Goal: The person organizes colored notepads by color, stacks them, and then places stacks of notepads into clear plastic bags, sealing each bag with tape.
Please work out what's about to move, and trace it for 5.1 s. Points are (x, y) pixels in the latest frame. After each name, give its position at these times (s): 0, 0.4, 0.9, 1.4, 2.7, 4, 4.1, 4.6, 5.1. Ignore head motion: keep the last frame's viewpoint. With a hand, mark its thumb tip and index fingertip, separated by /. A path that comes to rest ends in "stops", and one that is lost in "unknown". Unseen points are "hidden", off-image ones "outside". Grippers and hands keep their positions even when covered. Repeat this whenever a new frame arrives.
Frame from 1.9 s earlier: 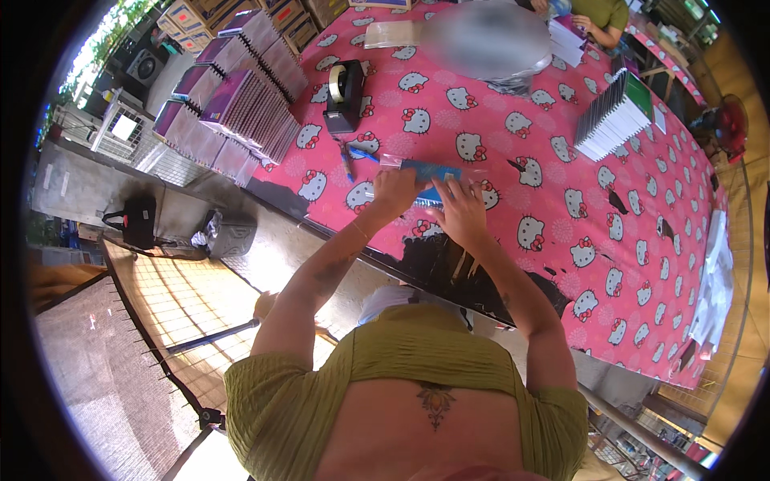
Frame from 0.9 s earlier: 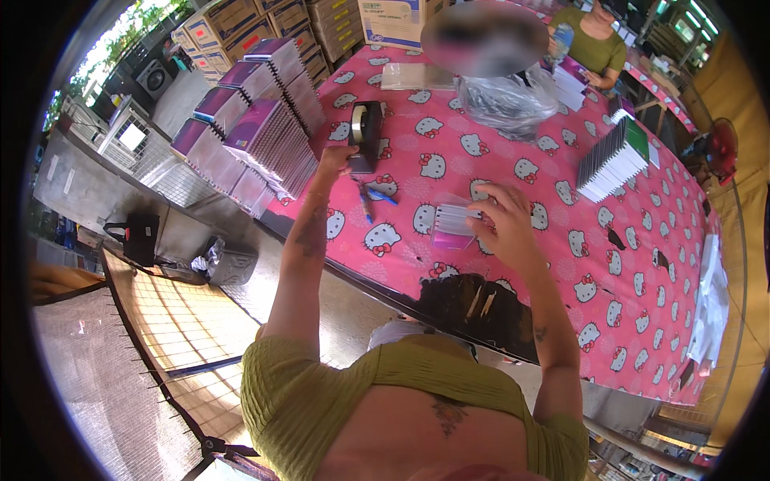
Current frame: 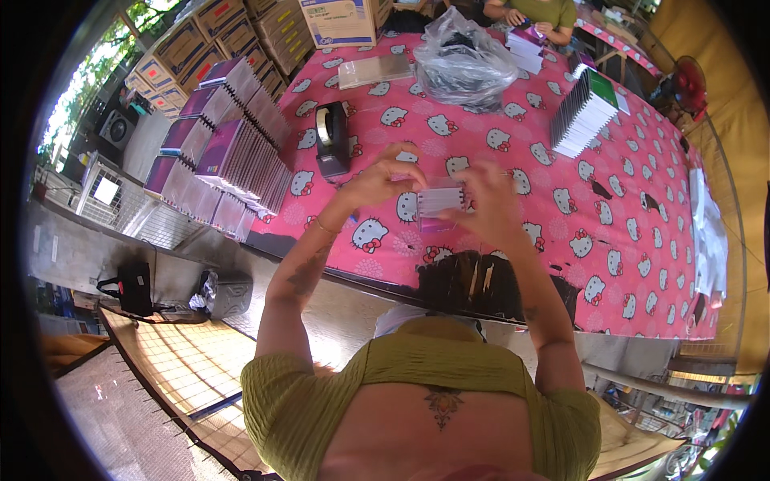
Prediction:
stack of spiral notepads in a clear plastic bag: (440, 207) (441, 206) (440, 206) (440, 211) (439, 206) (463, 211) (467, 212) (463, 213) (461, 208)
left hand: (415, 191)/(429, 179) (421, 190)/(431, 186) (439, 185)/(430, 150) (432, 216)/(434, 199) (408, 165)/(399, 160) (446, 208)/(443, 186) (447, 193)/(448, 182) (320, 157)/(322, 158) (435, 200)/(445, 190)
right hand: (449, 211)/(462, 180) (453, 235)/(454, 204) (453, 194)/(451, 177) (450, 215)/(448, 200) (453, 199)/(462, 179) (464, 225)/(474, 194) (474, 215)/(481, 190) (446, 219)/(452, 201) (444, 221)/(449, 202)

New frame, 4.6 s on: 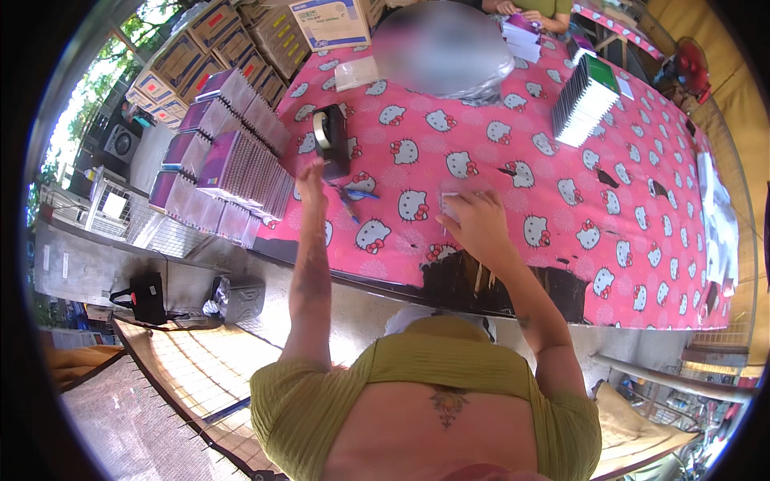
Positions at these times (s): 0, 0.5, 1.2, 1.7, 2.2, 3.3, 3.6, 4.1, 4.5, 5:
left hand: (316, 164)/(319, 165) (430, 199)/(439, 188) (476, 193)/(482, 166) (451, 222)/(457, 185) (455, 217)/(462, 200) (322, 161)/(315, 162) (316, 163)/(318, 162) (458, 199)/(456, 189) (441, 173)/(446, 174) (459, 186)/(466, 162)
right hand: (442, 218)/(446, 200) (440, 221)/(444, 200) (462, 238)/(461, 214) (468, 229)/(472, 186) (466, 221)/(469, 202) (467, 206)/(472, 187) (469, 205)/(476, 187) (471, 207)/(479, 186) (462, 199)/(474, 175) (473, 210)/(483, 195)

